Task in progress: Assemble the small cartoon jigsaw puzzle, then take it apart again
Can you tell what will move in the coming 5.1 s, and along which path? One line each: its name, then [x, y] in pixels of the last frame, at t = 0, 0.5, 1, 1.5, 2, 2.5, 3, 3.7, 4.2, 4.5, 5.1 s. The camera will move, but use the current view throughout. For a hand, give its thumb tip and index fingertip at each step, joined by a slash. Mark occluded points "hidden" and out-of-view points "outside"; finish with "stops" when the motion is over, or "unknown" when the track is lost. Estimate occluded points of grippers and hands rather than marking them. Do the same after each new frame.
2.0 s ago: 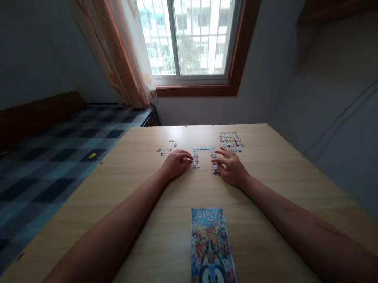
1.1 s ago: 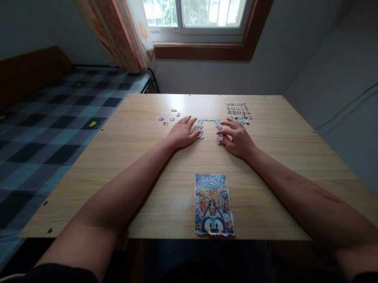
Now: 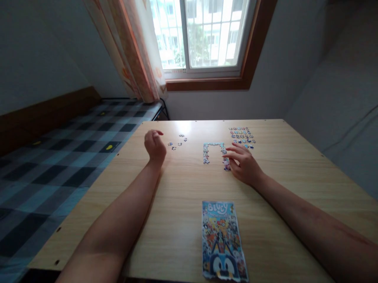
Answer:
small purple-blue jigsaw piece: [171, 144] [171, 144] [170, 143] [170, 144] [179, 137] [207, 163] [206, 162] [207, 162] stops
left hand: [153, 134]/[162, 137] [158, 142]/[161, 139] [169, 144]/[171, 143] [170, 145]/[170, 145] [182, 138]/[180, 139] [206, 164]/[204, 165] [204, 161]/[203, 162] [206, 166]/[208, 164] [207, 166]/[208, 165] [207, 166]/[208, 165] [206, 159]/[208, 150]

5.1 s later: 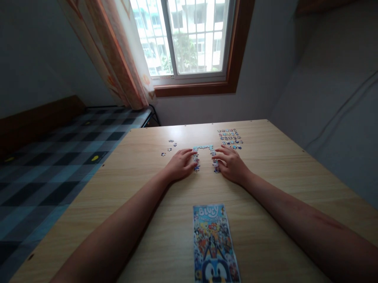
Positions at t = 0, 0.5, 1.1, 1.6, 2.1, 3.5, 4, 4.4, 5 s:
small multicolored corner jigsaw piece: [175, 145] [175, 145] [175, 145] [175, 145] [175, 145] [190, 177] [194, 178] [194, 179] [196, 176]
left hand: [196, 164]/[198, 155] [198, 165]/[198, 153] [172, 144]/[178, 145] [153, 147]/[157, 147] [177, 152]/[174, 145] [185, 176]/[188, 178] [193, 180]/[191, 180] [189, 179]/[192, 178] [192, 177]/[193, 177]
right hand: [219, 162]/[212, 160] [220, 162]/[213, 157] [217, 161]/[213, 151] [216, 162]/[212, 154] [215, 163]/[210, 155] [218, 162]/[210, 160] stops

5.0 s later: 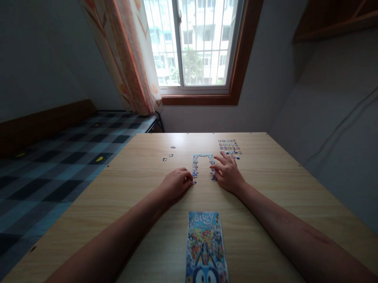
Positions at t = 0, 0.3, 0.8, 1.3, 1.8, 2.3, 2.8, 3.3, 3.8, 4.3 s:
left hand: [191, 183]/[192, 183] [192, 181]/[193, 180] [193, 179]/[194, 179] [194, 179]/[196, 180] [194, 179]/[195, 181] [192, 177]/[195, 178] [195, 180]/[197, 179] [194, 179]/[197, 176] [168, 163]/[167, 156] [175, 166]/[177, 167]

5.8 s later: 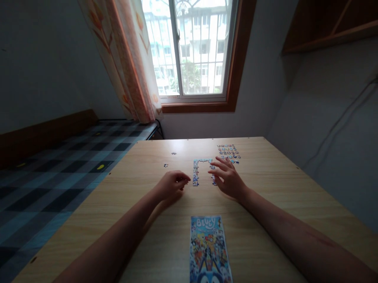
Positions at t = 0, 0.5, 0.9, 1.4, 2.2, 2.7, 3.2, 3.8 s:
small dark blue edge jigsaw piece: [188, 181] [197, 180] [201, 183] stops
left hand: [187, 182]/[190, 182] [199, 180]/[198, 178] [203, 183]/[200, 183] [201, 184]/[200, 183] [194, 183]/[196, 184] [194, 183]/[196, 184] [194, 180]/[196, 180] [198, 187]/[201, 187]
right hand: [217, 175]/[209, 174] [200, 190]/[199, 187] [202, 185]/[202, 184] [202, 184]/[201, 184] [202, 184]/[200, 186] [200, 185]/[199, 187] [215, 175]/[212, 174] [219, 178]/[219, 182]

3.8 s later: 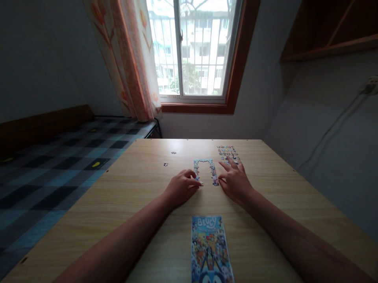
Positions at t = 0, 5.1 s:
small blue-and-white jigsaw piece: [174, 153] [194, 175]
left hand: [198, 187]/[202, 187] [193, 175]/[194, 176]

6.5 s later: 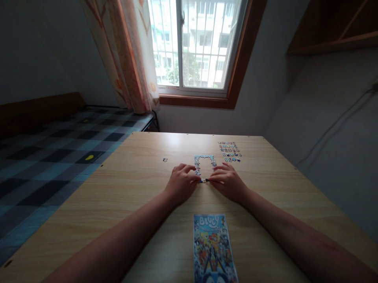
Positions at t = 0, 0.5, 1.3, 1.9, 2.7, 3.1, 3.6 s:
small navy-and-white jigsaw piece: [165, 160] [165, 160] [165, 160] [164, 160] [204, 178] [207, 179] [212, 176]
left hand: [198, 180]/[201, 181] [199, 181]/[202, 182] [162, 159]/[162, 155] [164, 161]/[164, 161] [206, 177]/[198, 177] [209, 178]/[201, 179] [202, 177]/[203, 176]
right hand: [210, 181]/[208, 182] [209, 182]/[207, 183] [221, 170]/[216, 162] [221, 171]/[214, 165] [209, 181]/[207, 182] [207, 182]/[208, 182] [214, 178]/[211, 178]

